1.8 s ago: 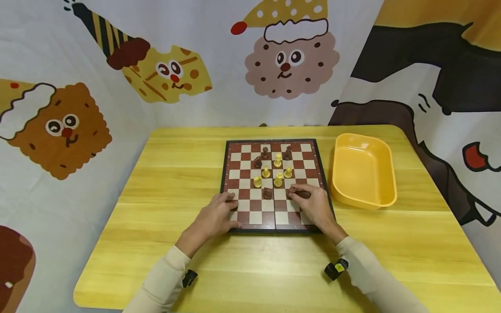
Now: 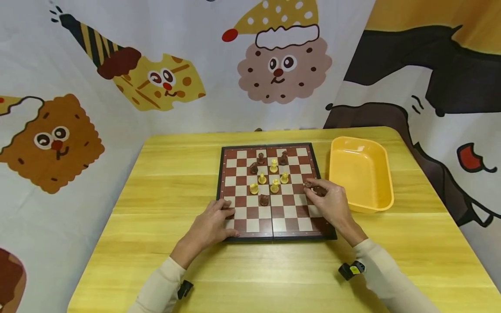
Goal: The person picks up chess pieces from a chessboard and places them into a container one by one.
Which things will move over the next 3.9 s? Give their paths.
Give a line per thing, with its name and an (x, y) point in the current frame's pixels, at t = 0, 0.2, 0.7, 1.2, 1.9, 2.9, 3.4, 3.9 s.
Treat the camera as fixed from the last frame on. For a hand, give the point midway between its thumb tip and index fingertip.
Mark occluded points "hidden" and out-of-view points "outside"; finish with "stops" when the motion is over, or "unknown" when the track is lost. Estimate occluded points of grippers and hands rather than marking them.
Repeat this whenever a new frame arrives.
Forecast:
short brown chess piece: (308, 186) (309, 187) (312, 189) (316, 186) (324, 188) (336, 188) (348, 184) (358, 182)
right hand: (308, 186) (309, 186) (313, 186) (317, 184) (324, 187) (338, 184) (351, 181) (362, 178)

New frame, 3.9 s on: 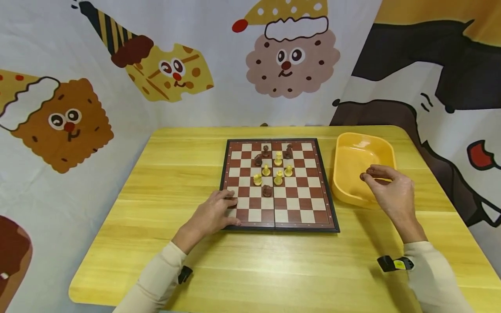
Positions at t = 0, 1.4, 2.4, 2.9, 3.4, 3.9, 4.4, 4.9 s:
short brown chess piece: (363, 176) (347, 191) (347, 191) (347, 191) hidden hidden hidden hidden
gold chess piece: (288, 171) (288, 171) (288, 170) (293, 159) (296, 159) (302, 161) (310, 158) (313, 158)
right hand: (367, 172) (296, 163) (288, 169) (293, 157) (296, 157) (302, 159) (310, 155) (313, 156)

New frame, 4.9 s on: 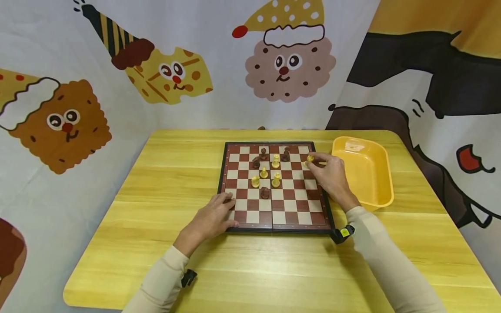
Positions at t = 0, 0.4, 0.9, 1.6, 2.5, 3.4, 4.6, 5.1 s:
gold chess piece: (310, 160) (312, 160) (312, 163) (321, 163) (328, 165) (332, 166) (348, 164) (353, 162)
right hand: (310, 158) (313, 158) (311, 162) (320, 161) (328, 161) (334, 163) (346, 161) (351, 160)

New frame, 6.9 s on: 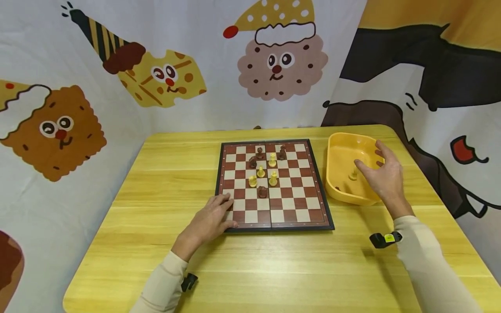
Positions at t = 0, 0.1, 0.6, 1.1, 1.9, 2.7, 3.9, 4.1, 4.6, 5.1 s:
tall brown chess piece: (282, 153) (282, 153) (282, 153) (282, 153) (282, 153) (280, 152) (286, 146) (289, 147) (293, 148) (296, 149)
right hand: (369, 150) (369, 148) (342, 148) (326, 142) (296, 140) (282, 149) (286, 144) (288, 144) (293, 145) (296, 146)

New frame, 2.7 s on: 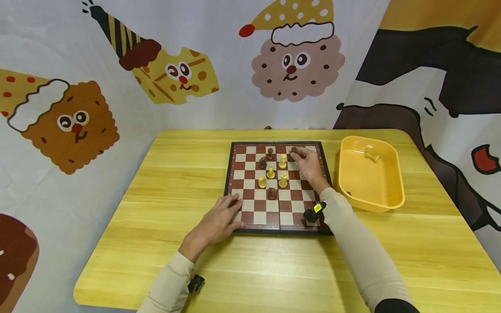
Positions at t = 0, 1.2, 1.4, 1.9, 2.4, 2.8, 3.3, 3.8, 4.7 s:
tall brown chess piece: (292, 154) (298, 148) (301, 149) (306, 150) (309, 152) (312, 153) (319, 151) (321, 151) (329, 151)
right hand: (293, 150) (298, 145) (300, 146) (305, 147) (308, 148) (312, 148) (318, 147) (320, 147) (328, 147)

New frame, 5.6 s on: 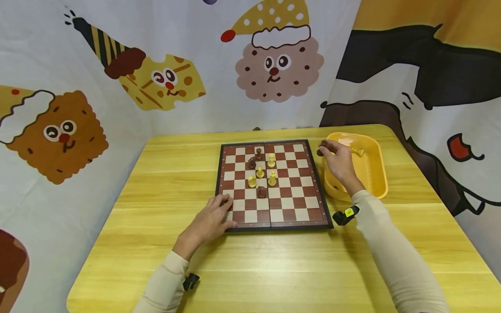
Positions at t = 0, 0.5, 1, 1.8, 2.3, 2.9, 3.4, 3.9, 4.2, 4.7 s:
tall brown chess piece: (322, 149) (327, 148) (330, 151) (336, 153) (338, 154) (348, 158) (353, 157) (344, 180) stops
right hand: (322, 145) (330, 144) (334, 146) (339, 147) (341, 149) (352, 152) (357, 151) (359, 143) (338, 147) (312, 149)

